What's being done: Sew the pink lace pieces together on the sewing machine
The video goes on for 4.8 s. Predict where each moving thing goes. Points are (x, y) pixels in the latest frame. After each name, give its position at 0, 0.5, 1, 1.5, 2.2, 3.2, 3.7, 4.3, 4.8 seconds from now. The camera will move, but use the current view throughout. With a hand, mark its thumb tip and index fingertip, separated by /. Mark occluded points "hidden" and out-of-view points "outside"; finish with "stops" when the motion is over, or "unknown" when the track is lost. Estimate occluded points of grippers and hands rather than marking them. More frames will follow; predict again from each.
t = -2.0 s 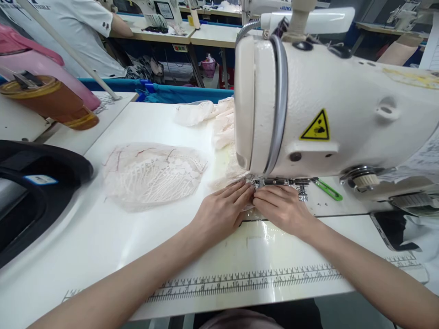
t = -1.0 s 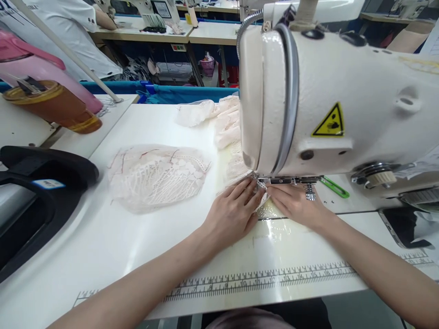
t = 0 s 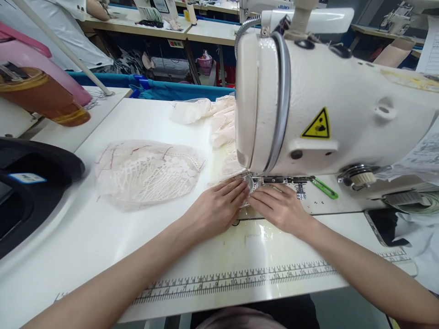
pale pink lace piece: (237, 174) (235, 170) (233, 170) (233, 168) (233, 168) (230, 167) (230, 163) (241, 168) (241, 168)
pale pink lace piece: (150, 174) (150, 174) (150, 174) (150, 174) (150, 174) (150, 174) (150, 174) (137, 174) (241, 222)
left hand: (242, 204)/(251, 191) (241, 202)/(251, 190) (246, 201)/(252, 188) (248, 201)/(253, 187) (245, 201)/(255, 189) (249, 199)/(251, 182) (248, 193)/(247, 179) (215, 157)/(217, 146) (239, 256)/(248, 241)
right hand: (260, 200)/(251, 203) (258, 200)/(250, 203) (265, 197)/(252, 199) (267, 193)/(256, 193) (263, 194)/(256, 189) (256, 197)/(254, 185) (269, 191)/(258, 186) (267, 191)/(268, 189) (267, 190)/(262, 188)

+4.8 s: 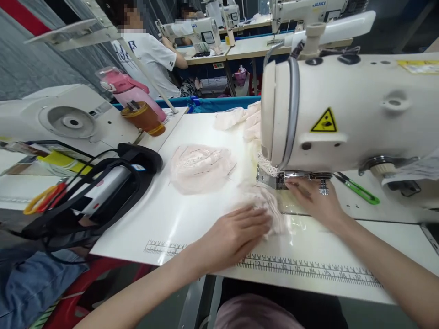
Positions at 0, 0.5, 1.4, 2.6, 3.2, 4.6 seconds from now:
pale pink lace piece: (264, 210) (274, 226) (273, 204) (271, 188) (277, 198) (275, 190)
left hand: (261, 237)/(270, 227) (274, 213)/(278, 201) (272, 195)/(280, 182) (265, 204)/(263, 200) (268, 191)/(274, 193) (268, 199)/(282, 185)
right hand: (290, 185)/(286, 184) (298, 194)/(282, 203) (294, 190)/(282, 188) (288, 198)/(280, 197) (287, 198)/(278, 200) (290, 193)/(280, 195)

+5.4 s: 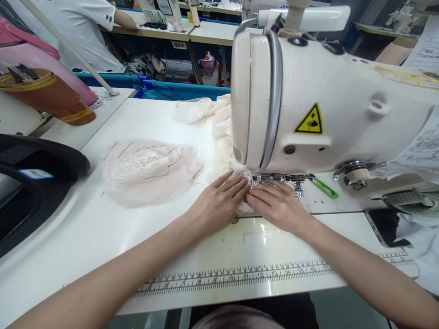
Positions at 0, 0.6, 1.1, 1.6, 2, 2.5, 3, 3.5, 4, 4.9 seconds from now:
pale pink lace piece: (244, 187) (244, 185) (246, 185) (243, 183) (240, 180) (241, 179) (243, 188) (242, 184) (243, 188) (245, 189)
left hand: (236, 202)/(250, 188) (245, 203)/(250, 185) (246, 204)/(250, 186) (247, 202)/(254, 186) (246, 201)/(254, 192) (247, 200)/(250, 193) (238, 200)/(242, 200) (245, 208)/(254, 192) (239, 205)/(252, 188) (244, 207)/(254, 185)
right hand: (259, 198)/(251, 199) (263, 197)/(253, 198) (265, 196)/(252, 196) (267, 192)/(256, 190) (267, 192)/(255, 190) (265, 194)/(252, 195) (252, 209)/(250, 209) (254, 213)/(248, 216) (249, 211)/(245, 215) (265, 202)/(256, 209)

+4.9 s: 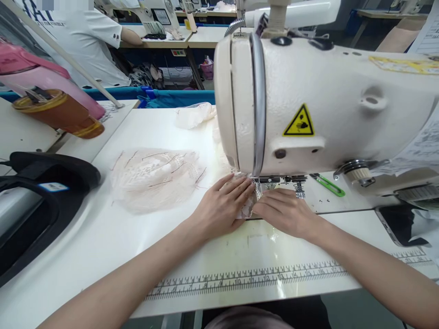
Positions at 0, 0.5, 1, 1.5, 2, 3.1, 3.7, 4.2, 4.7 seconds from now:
pale pink lace piece: (247, 191) (249, 191) (241, 182) (239, 178) (234, 172) (234, 168) (231, 169) (231, 167) (228, 167)
left hand: (247, 209)/(256, 187) (248, 211)/(256, 188) (249, 208)/(256, 199) (246, 200)/(249, 196) (246, 197)/(251, 188) (247, 199)/(255, 186) (247, 198)/(255, 186) (247, 198)/(253, 183) (246, 197)/(253, 182)
right hand: (267, 204)/(259, 211) (270, 199)/(263, 204) (266, 202)/(258, 204) (261, 202)/(254, 207) (261, 199)/(253, 201) (266, 190)/(257, 186) (261, 197)/(258, 190) (261, 197)/(257, 187) (262, 195)/(257, 185)

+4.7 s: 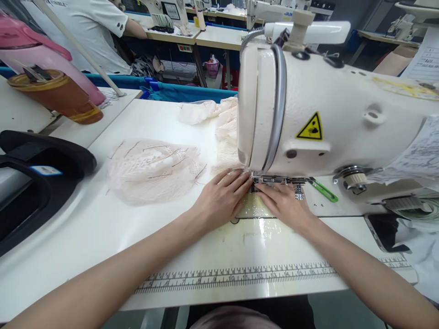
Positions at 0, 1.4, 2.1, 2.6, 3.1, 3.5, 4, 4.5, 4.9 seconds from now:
pale pink lace piece: (230, 164) (235, 173) stops
pale pink lace piece: (155, 170) hidden hidden (233, 231) (239, 243) (240, 245) (212, 197) (245, 258) (248, 251)
right hand: (261, 194)/(257, 184) (266, 183)/(262, 186) (265, 183)/(263, 185) (266, 184)/(264, 184) (255, 219)/(250, 200) (262, 200)/(260, 194) (264, 197)/(259, 186) (265, 195)/(258, 189) (259, 211)/(252, 189)

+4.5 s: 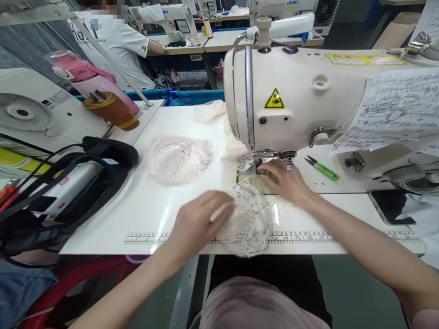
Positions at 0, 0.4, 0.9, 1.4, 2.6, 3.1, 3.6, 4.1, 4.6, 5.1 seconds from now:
pale pink lace piece: (245, 218) (248, 215) (248, 215) (249, 199) (248, 197) (249, 184) (249, 179) stops
left hand: (237, 210)/(236, 205) (247, 183)/(243, 186) (255, 189)/(258, 182) (257, 184)/(262, 172) (257, 182)/(261, 169) (253, 220)/(254, 211) (242, 193)/(240, 190) (250, 188)/(252, 194) (250, 195)/(256, 187) (254, 195)/(259, 185)
right hand: (264, 174)/(259, 170) (258, 186)/(252, 169) (270, 176)/(260, 178) (276, 173)/(261, 168) (275, 171)/(263, 165) (272, 182)/(266, 190) (262, 196)/(261, 188) (258, 194)/(256, 188) (262, 189)/(256, 190) (262, 187)/(258, 187)

